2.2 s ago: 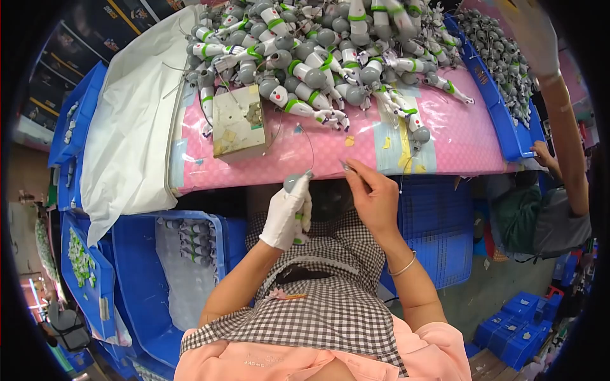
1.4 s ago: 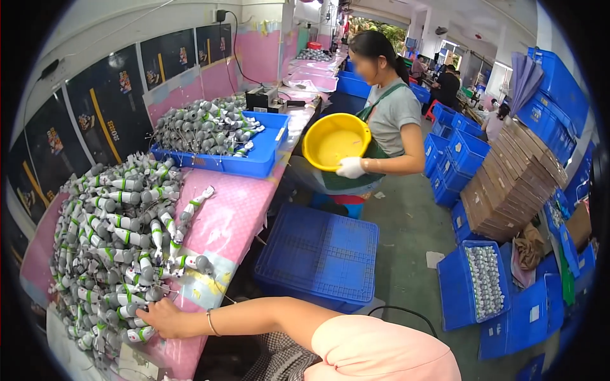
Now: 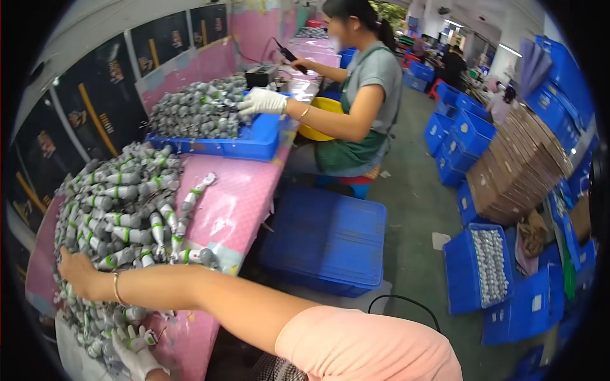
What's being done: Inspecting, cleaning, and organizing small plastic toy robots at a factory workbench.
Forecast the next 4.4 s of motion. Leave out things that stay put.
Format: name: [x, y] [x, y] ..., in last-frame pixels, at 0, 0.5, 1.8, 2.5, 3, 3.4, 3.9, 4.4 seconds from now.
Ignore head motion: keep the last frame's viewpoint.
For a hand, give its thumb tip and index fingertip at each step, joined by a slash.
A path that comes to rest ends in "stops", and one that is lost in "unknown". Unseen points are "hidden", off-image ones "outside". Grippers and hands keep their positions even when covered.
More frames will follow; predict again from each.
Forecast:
white and green toy robot arm: [139, 337] hidden outside outside outside outside outside outside
left hand: [110, 327]/[112, 319] [120, 370]/[115, 354] [184, 379]/[206, 365] [159, 380]/[166, 371] [158, 380]/[164, 370] outside outside outside
right hand: [83, 281]/[74, 268] [198, 319]/[193, 317] [160, 332]/[160, 334] [159, 346]/[166, 348] [158, 348]/[167, 349] [142, 328]/[133, 319] [172, 298]/[163, 291] [170, 315]/[162, 311]

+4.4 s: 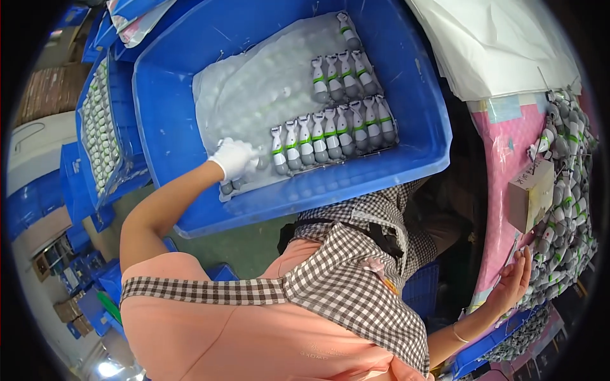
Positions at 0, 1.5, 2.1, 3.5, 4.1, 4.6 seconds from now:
white and green toy robot arm: hidden [552, 168] [544, 207] [485, 237] [518, 209] [519, 207]
slim metal utility knife: [512, 251] [512, 251] [512, 251] [516, 235] [500, 277] [500, 277]
left hand: [249, 166]/[249, 159] [512, 258]/[517, 259] [567, 182]/[566, 188] [516, 209]/[499, 243] [528, 220]/[522, 206] [533, 210]/[526, 206]
right hand: [522, 262]/[527, 248] [553, 180]/[556, 164] [532, 254]/[535, 233] [532, 232]/[529, 221] [531, 214]/[529, 210] [530, 211]/[525, 213]

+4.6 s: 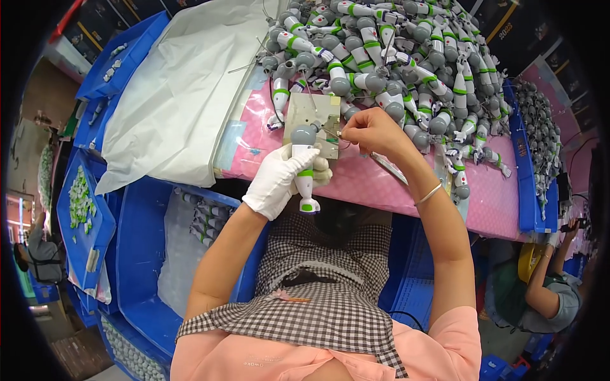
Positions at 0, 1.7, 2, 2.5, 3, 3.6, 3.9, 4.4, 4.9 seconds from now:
white and green toy robot arm: [305, 167] [240, 127] [158, 112] hidden hidden hidden hidden hidden hidden
white and green toy robot arm: hidden hidden hidden hidden [296, 47] [300, 104] [299, 148] [300, 167] [316, 222]
slim metal utility knife: [389, 169] [367, 165] [374, 169] [357, 134] [417, 191] stops
left hand: [313, 149]/[317, 150] [231, 109]/[246, 106] [135, 101]/[155, 93] [165, 41]/[175, 41] [285, 30]/[290, 41] [274, 61]/[289, 55] [283, 117]/[293, 106] [265, 125]/[314, 124] [302, 178]/[342, 200]
right hand: [345, 133]/[348, 138] [382, 157]/[377, 150] [394, 178]/[392, 172] [386, 154]/[382, 149] [324, 64]/[316, 48] [329, 155]/[331, 124] [329, 202]/[325, 182] [327, 220]/[326, 195] [383, 144]/[373, 138]

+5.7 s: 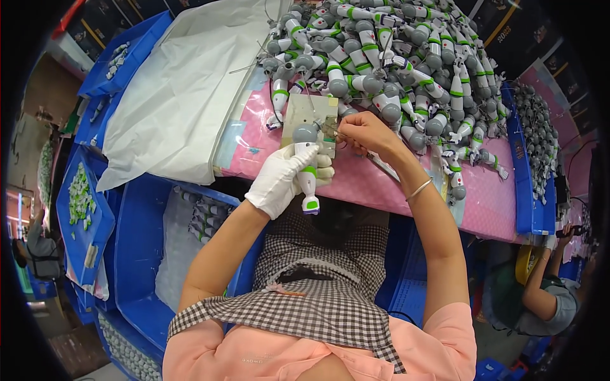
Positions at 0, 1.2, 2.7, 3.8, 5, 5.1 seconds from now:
white and green toy robot arm: hidden hidden [379, 109] [309, 125] [343, 188] [343, 189]
slim metal utility knife: [384, 168] [371, 160] [394, 177] stops
left hand: [312, 146]/[322, 147] [232, 45]/[238, 49] [373, 102]/[373, 101] [308, 159]/[309, 146] [331, 204]/[332, 188] [331, 203]/[331, 187]
right hand: [340, 132]/[341, 142] [386, 165]/[381, 160] [389, 124]/[396, 105] [358, 138]/[363, 139] [342, 208]/[339, 199] [342, 211]/[339, 202]

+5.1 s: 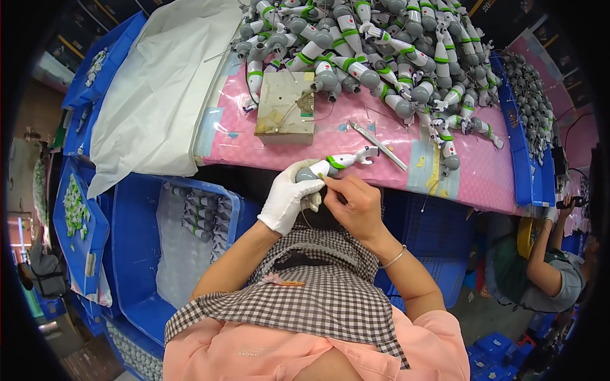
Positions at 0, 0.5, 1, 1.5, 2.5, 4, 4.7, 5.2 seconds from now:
white and green toy robot arm: [332, 164] [332, 163] [332, 162] [326, 161] [290, 178] [284, 171] [282, 142] [283, 142]
left hand: [319, 180]/[320, 163] [319, 180]/[320, 164] [319, 181]/[320, 163] [310, 180]/[304, 154] [262, 135]/[306, 143] [299, 169]/[297, 165] [290, 129]/[296, 130] [290, 127]/[297, 129]
right hand: [332, 187]/[328, 178] [332, 190]/[327, 178] [334, 189]/[329, 178] [390, 134]/[388, 127] [347, 137]/[337, 128] [337, 100]/[329, 103] [324, 109]/[327, 107] [322, 110]/[327, 116]

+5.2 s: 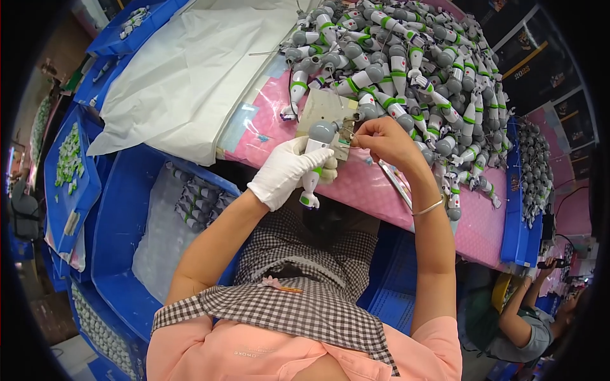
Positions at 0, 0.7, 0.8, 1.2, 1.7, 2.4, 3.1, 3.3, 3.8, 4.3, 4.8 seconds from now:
white and green toy robot arm: [315, 162] [315, 162] [316, 162] [317, 163] [257, 185] [165, 267] [204, 297] [201, 298] hidden hidden hidden
white and green toy robot arm: hidden hidden hidden hidden hidden [176, 317] [176, 317] [176, 317] [190, 298] [155, 240] [343, 214]
worn beige test box: [328, 119] [328, 119] [328, 119] [328, 119] [330, 131] [314, 135] stops
left hand: [327, 150]/[330, 152] [326, 150]/[330, 151] [326, 149]/[330, 150] [328, 148]/[332, 149] [252, 188]/[262, 190] [160, 275]/[159, 269] [201, 291]/[201, 288] [189, 292]/[188, 289] [201, 288]/[193, 283] [146, 238]/[154, 228] [336, 224]/[328, 207]
right hand: [354, 140]/[357, 146] [356, 140]/[360, 144] [357, 138]/[361, 142] [357, 139]/[361, 145] [401, 101]/[372, 91] [403, 94]/[378, 77] [415, 83]/[409, 69] [443, 73]/[435, 70] [380, 100]/[388, 78] [409, 173]/[412, 172] [375, 206]/[377, 200]

